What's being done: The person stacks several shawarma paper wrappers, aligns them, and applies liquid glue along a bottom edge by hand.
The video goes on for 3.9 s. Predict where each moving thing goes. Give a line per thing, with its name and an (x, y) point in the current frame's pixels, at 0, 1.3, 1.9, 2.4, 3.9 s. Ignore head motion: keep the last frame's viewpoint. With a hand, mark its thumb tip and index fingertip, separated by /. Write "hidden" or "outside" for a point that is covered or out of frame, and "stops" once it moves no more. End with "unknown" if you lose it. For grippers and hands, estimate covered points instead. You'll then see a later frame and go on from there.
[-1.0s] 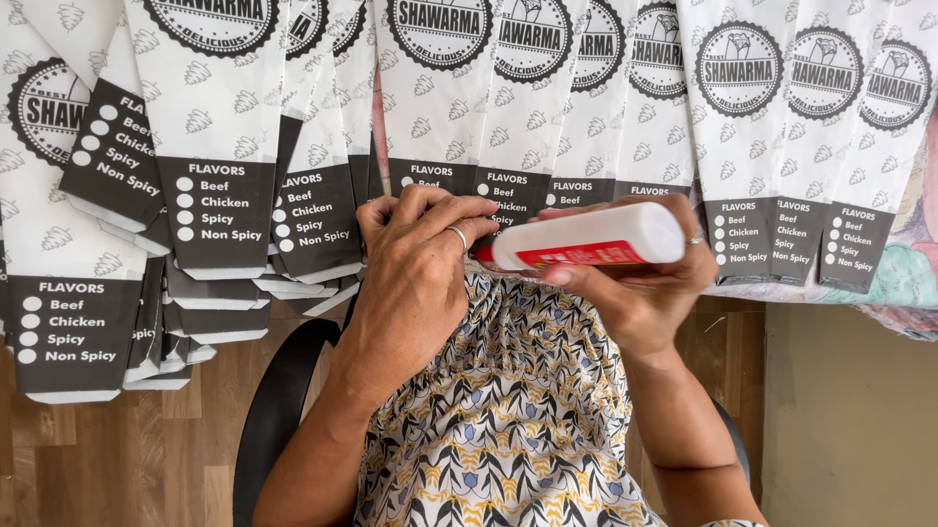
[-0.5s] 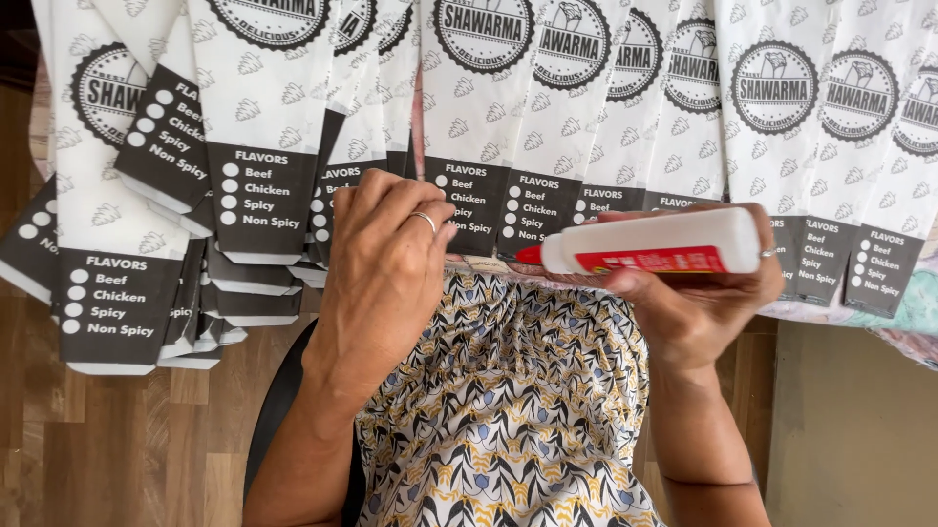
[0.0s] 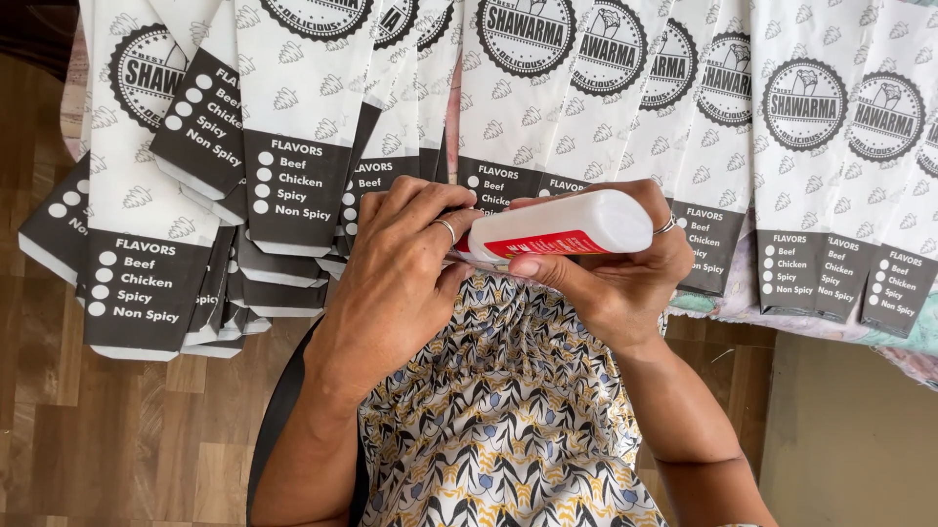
white glue bottle with red nozzle: (554, 230) (585, 246) (581, 236) (773, 250) outside
left hand: (471, 270)/(482, 208) (467, 244)/(480, 217) (448, 247)/(486, 215) (394, 231)/(434, 216) (796, 314)/(792, 313)
right hand: (515, 267)/(575, 209) (548, 278)/(649, 240) (543, 268)/(635, 217) (732, 293)/(733, 243) (865, 322)/(858, 323)

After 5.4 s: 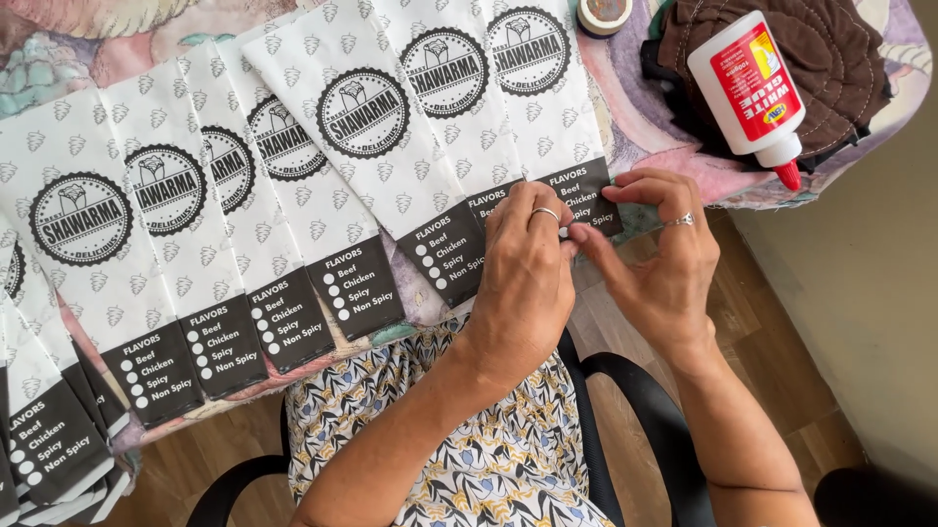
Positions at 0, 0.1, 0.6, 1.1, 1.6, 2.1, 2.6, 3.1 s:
black and white shawarma wrapper: (545, 100) (546, 94) (547, 92) (560, 76) stops
black and white shawarma wrapper: (465, 123) (465, 123) (465, 123) (465, 123) (475, 113) stops
left hand: (574, 239)/(564, 236) (571, 237)/(566, 233) (572, 233)/(571, 227) (521, 271)/(523, 241) (520, 279)/(503, 235) (518, 267)/(519, 246) (512, 259)/(517, 259) (518, 248)/(505, 257)
right hand: (589, 205)/(622, 194) (601, 195)/(626, 193) (620, 185)/(629, 191) (638, 197)/(620, 178) (560, 259)/(555, 238) (564, 255)/(564, 242) (575, 241)/(564, 246) (555, 224)/(570, 237)

